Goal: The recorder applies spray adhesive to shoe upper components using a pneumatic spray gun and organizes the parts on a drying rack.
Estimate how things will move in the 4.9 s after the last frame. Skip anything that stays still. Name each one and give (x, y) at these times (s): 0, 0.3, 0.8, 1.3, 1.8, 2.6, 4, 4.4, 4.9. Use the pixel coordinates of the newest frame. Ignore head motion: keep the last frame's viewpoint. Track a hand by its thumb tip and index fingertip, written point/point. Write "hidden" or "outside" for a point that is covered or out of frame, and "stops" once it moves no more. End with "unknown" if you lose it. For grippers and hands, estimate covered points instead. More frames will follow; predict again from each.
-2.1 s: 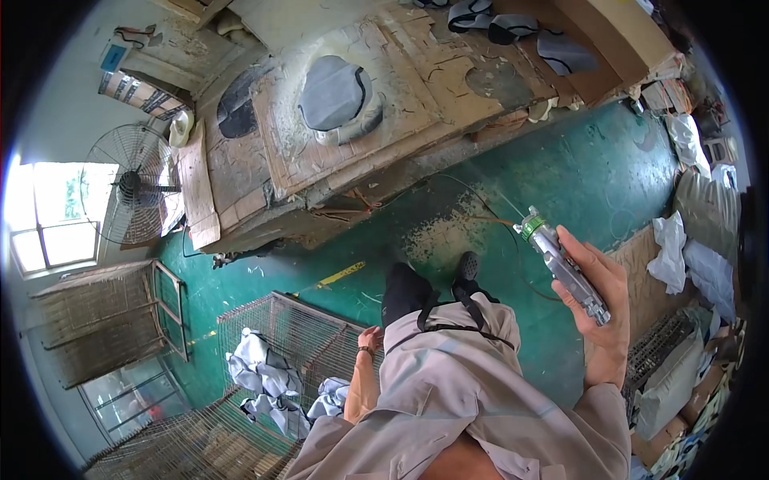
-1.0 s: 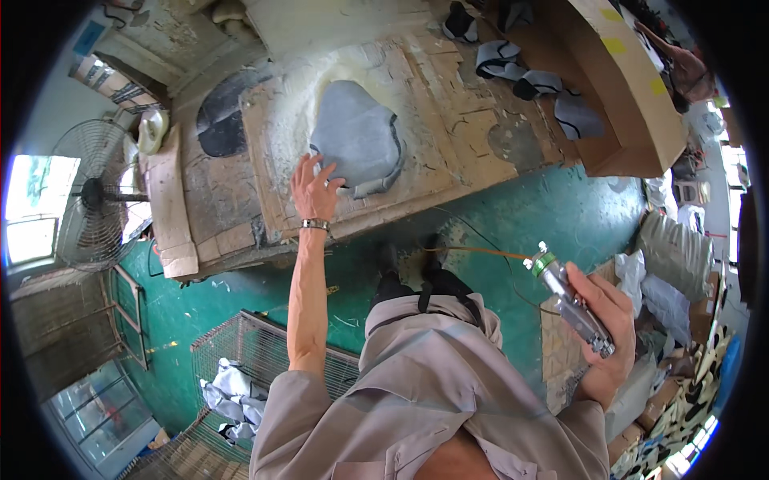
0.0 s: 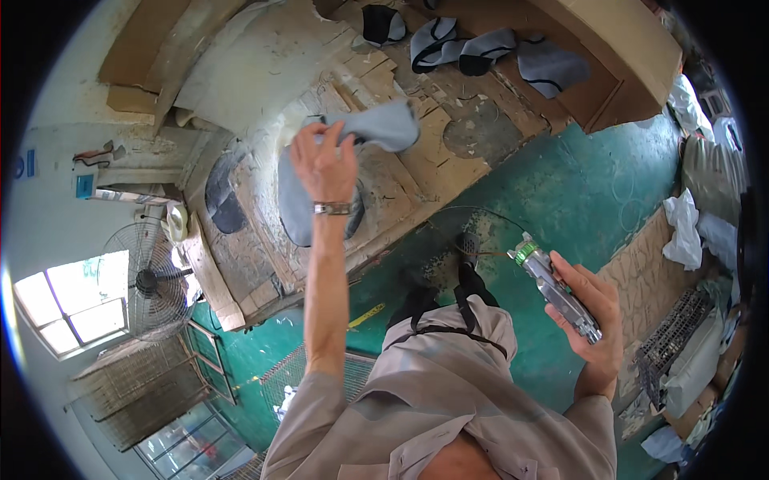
metal spray gun with green collar: (554, 289) (519, 341) (365, 431) (315, 457) (405, 465) (481, 395) (426, 391) (529, 321) (517, 344)
gray shoe upper with black trim: (375, 126) (448, 134) stops
gray shoe upper with black trim: (299, 206) (299, 206) (299, 206) (299, 206) (299, 206) (299, 206) (302, 197) (332, 149) (414, 118)
left hand: (349, 140)/(342, 125) (429, 184)/(410, 161) (376, 328)/(373, 324) (374, 338)/(376, 336) (381, 341)/(383, 337) (397, 346)/(396, 343) (302, 245)/(293, 240) (298, 153)/(291, 149) (424, 210)/(414, 190)
right hand: (548, 311)/(556, 253) (515, 354)/(524, 300) (376, 444)/(355, 410) (331, 463)/(295, 445) (422, 477)/(396, 454) (485, 432)/(481, 352) (435, 401)/(412, 355) (539, 356)/(528, 280) (527, 364)/(520, 297)

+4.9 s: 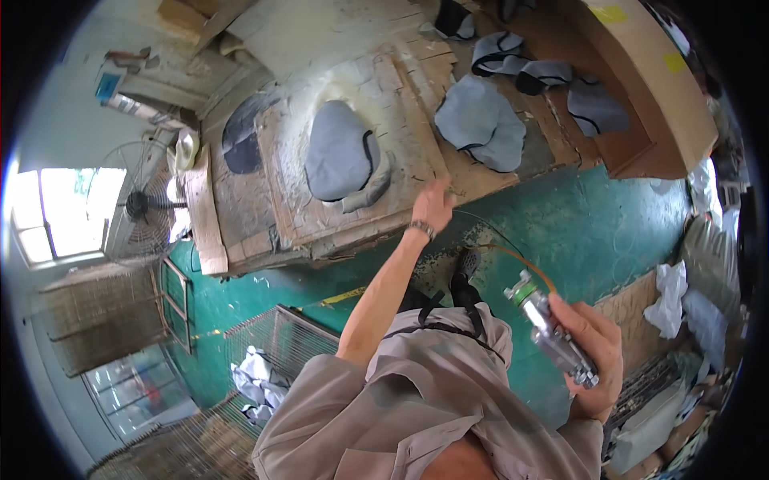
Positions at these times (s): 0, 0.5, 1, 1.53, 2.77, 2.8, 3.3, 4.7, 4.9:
metal spray gun with green collar: (553, 331) (389, 403) (272, 411) (331, 445) (506, 315) (492, 321) (397, 335) (544, 376) (562, 378)
gray shoe upper with black trim: (338, 150) (338, 150) (338, 150) (338, 150) (338, 150) (338, 150) (338, 150) (334, 148) (351, 140)
left hand: (451, 199)/(446, 178) (362, 313)/(361, 312) (350, 309)/(353, 307) (312, 197)/(304, 184) (332, 271)/(323, 262) (337, 280)/(329, 272) (344, 279)/(339, 272) (313, 185)/(306, 177) (323, 160)/(318, 151)
right hand: (557, 353)/(566, 286) (399, 417)/(387, 368) (289, 419)/(252, 388) (339, 455)/(324, 431) (510, 333)/(501, 273) (501, 333)/(488, 271) (411, 380)/(398, 279) (541, 393)/(547, 341) (559, 399)/(571, 341)

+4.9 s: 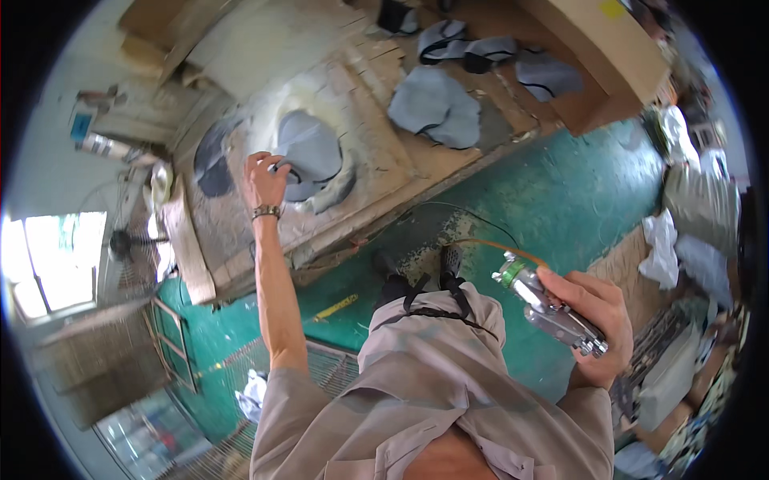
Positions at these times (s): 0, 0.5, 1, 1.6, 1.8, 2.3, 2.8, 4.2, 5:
metal spray gun with green collar: (550, 306) (581, 315) (538, 345) (320, 393) (272, 385) (251, 427) (347, 415) (422, 274) (513, 279)
gray shoe upper with black trim: (309, 145) (464, 83) (483, 109) stops
gray shoe upper with black trim: (303, 190) (303, 190) (303, 190) (303, 190) (303, 190) (303, 190) (303, 190) (303, 190) (299, 155)
left hand: (285, 167)/(279, 159) (443, 98)/(439, 82) (455, 231)/(458, 219) (343, 341)/(346, 340) (341, 330)/(343, 326) (319, 289)/(321, 283) (295, 191)/(281, 178) (305, 263)/(291, 257) (284, 197)/(276, 189)
right hand: (555, 329)/(548, 265) (581, 339)/(590, 283) (537, 363)/(542, 304) (328, 416)/(312, 358) (286, 392)/(252, 354) (269, 435)/(226, 403) (362, 427)/(334, 388) (433, 293)/(400, 219) (521, 309)/(508, 231)

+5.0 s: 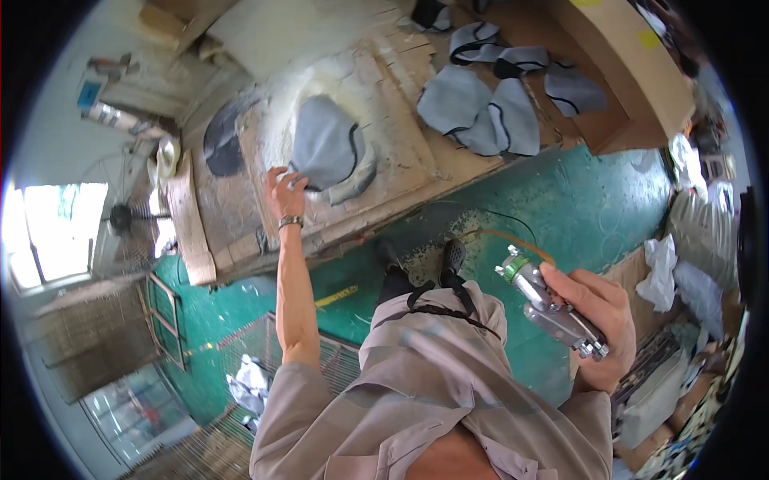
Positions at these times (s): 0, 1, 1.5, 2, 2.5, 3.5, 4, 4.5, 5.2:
metal spray gun with green collar: (552, 304) (558, 315) (421, 372) (275, 400) (280, 430) (538, 318) (468, 284) (435, 283) (525, 287)
gray shoe upper with black trim: (323, 142) (425, 78) stops
left hand: (304, 183)/(296, 175) (434, 195)/(436, 188) (353, 329)/(357, 330) (340, 303)/(343, 300) (346, 304)/(347, 301) (307, 176)/(296, 162) (299, 191)/(282, 184) (285, 223)/(273, 214) (310, 190)/(300, 178)
right hand: (555, 332)/(554, 258) (559, 343)/(557, 281) (431, 406)/(411, 336) (296, 415)/(253, 377) (297, 437)/(261, 409) (534, 343)/(536, 280) (483, 308)/(459, 234) (443, 306)/(432, 220) (527, 322)/(514, 245)

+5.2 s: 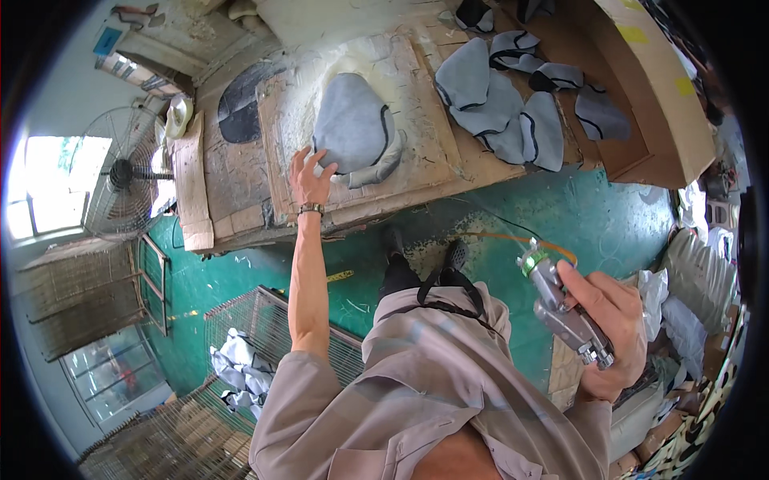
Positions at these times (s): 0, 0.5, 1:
metal spray gun with green collar: (566, 306) (589, 314) (590, 319)
gray shoe upper with black trim: (351, 124) (375, 109) (525, 44)
left hand: (331, 166)/(323, 152) (337, 118)/(334, 115) (495, 52)/(489, 40)
right hand: (559, 339)/(566, 266) (584, 338)/(598, 282) (579, 337)/(599, 293)

